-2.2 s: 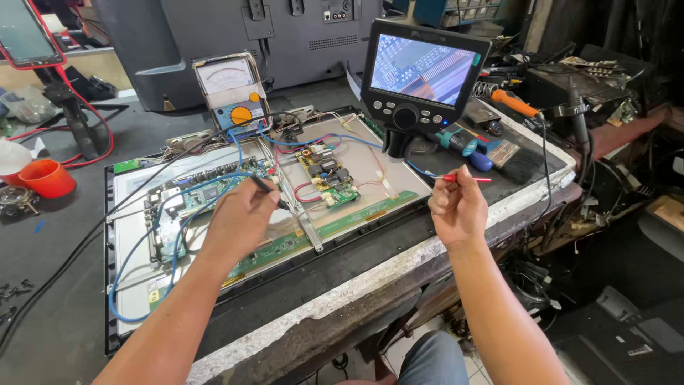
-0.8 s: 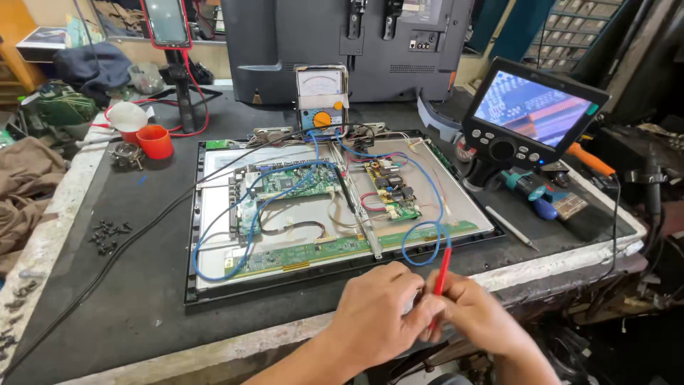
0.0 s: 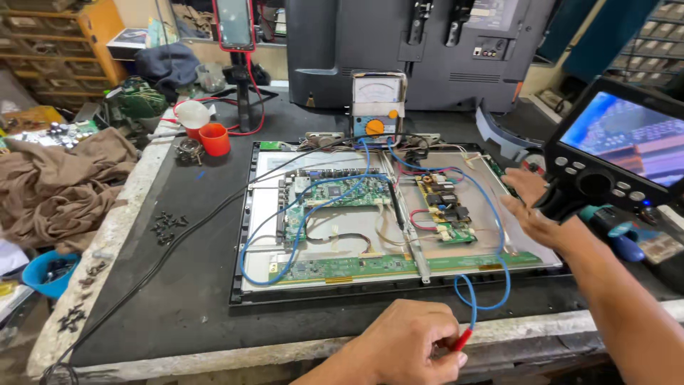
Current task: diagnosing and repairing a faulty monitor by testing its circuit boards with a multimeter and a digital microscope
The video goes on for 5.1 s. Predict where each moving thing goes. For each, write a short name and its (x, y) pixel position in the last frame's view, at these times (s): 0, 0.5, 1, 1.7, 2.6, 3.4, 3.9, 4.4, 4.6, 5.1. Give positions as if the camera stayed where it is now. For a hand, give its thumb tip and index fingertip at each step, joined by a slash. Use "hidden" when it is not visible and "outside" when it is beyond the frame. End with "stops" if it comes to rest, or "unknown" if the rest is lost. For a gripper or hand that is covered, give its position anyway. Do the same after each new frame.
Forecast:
red multimeter probe: (457, 344) hidden hidden hidden (458, 334) (604, 314) (553, 261) stops
left hand: (458, 358)/(443, 351) (447, 335)/(444, 337) (442, 329)/(442, 335) (459, 326)/(446, 338) (466, 348)/(443, 345) (477, 353)/(458, 347) (471, 345)/(463, 347) stops
right hand: (505, 199)/(504, 179) (486, 152)/(490, 141) (463, 154)/(462, 150) (488, 154)/(486, 149) (549, 231)/(571, 235) (604, 309)/(588, 311) (525, 254)/(523, 256) (525, 250)/(521, 257) stops

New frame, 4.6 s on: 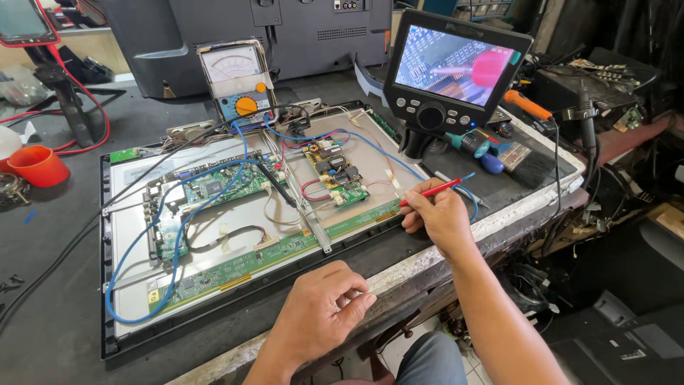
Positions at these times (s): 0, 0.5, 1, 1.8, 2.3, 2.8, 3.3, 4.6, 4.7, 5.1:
red multimeter probe: (431, 192) (429, 192) (428, 192) (427, 192) (427, 193) (429, 195) (387, 210) (297, 231) stops
left hand: (370, 297)/(364, 300) (371, 296)/(364, 298) (371, 298)/(364, 300) (371, 300)/(363, 301) (371, 300)/(362, 300) (370, 300)/(363, 302) (372, 302)/(363, 300) (369, 316)/(348, 328) stops
right hand: (409, 192)/(409, 199) (407, 192)/(407, 200) (405, 193)/(408, 200) (404, 193)/(406, 201) (406, 194)/(406, 202) (408, 192)/(406, 198) (362, 213)/(362, 209) (283, 233)/(286, 242) stops

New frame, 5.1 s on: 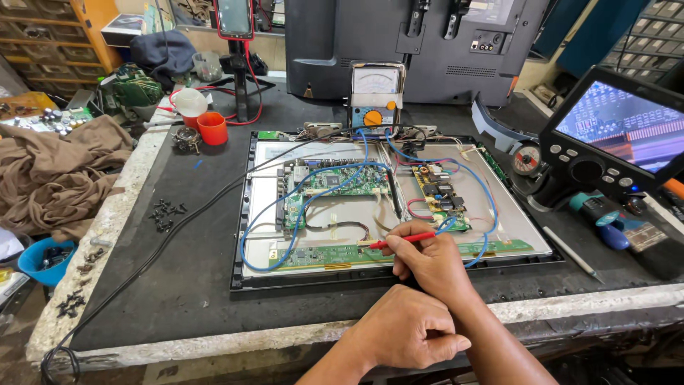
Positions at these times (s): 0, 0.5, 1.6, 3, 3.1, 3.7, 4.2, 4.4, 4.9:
red multimeter probe: (404, 240) (405, 240) (522, 264) (539, 244) (539, 243) (542, 244) (540, 243) stops
left hand: (463, 342)/(433, 344) (463, 340)/(434, 343) (469, 340)/(445, 345) (471, 336)/(450, 342) (471, 336)/(450, 342) (471, 336)/(450, 341) (470, 337)/(449, 341) (470, 337)/(448, 343) (466, 341)/(444, 344)
right hand: (389, 238)/(389, 247) (392, 238)/(391, 245) (512, 263)/(495, 258) (517, 236)/(516, 244) stops

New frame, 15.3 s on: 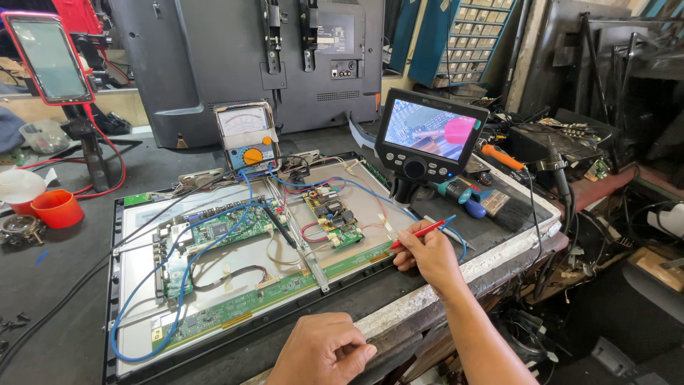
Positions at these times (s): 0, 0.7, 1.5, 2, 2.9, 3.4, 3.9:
red multimeter probe: (418, 233) (418, 233) (418, 233) (418, 233) (440, 231) (451, 201) (458, 204)
left hand: (372, 348)/(358, 355) (372, 349)/(360, 355) (371, 348)/(360, 356) (371, 348)/(359, 356) (348, 354)/(339, 356) unknown
right hand: (401, 232)/(403, 239) (401, 232)/(402, 239) (402, 232)/(402, 239) (401, 232)/(403, 238) (424, 226)/(421, 235) (452, 213)/(458, 212) (459, 221)/(464, 216)

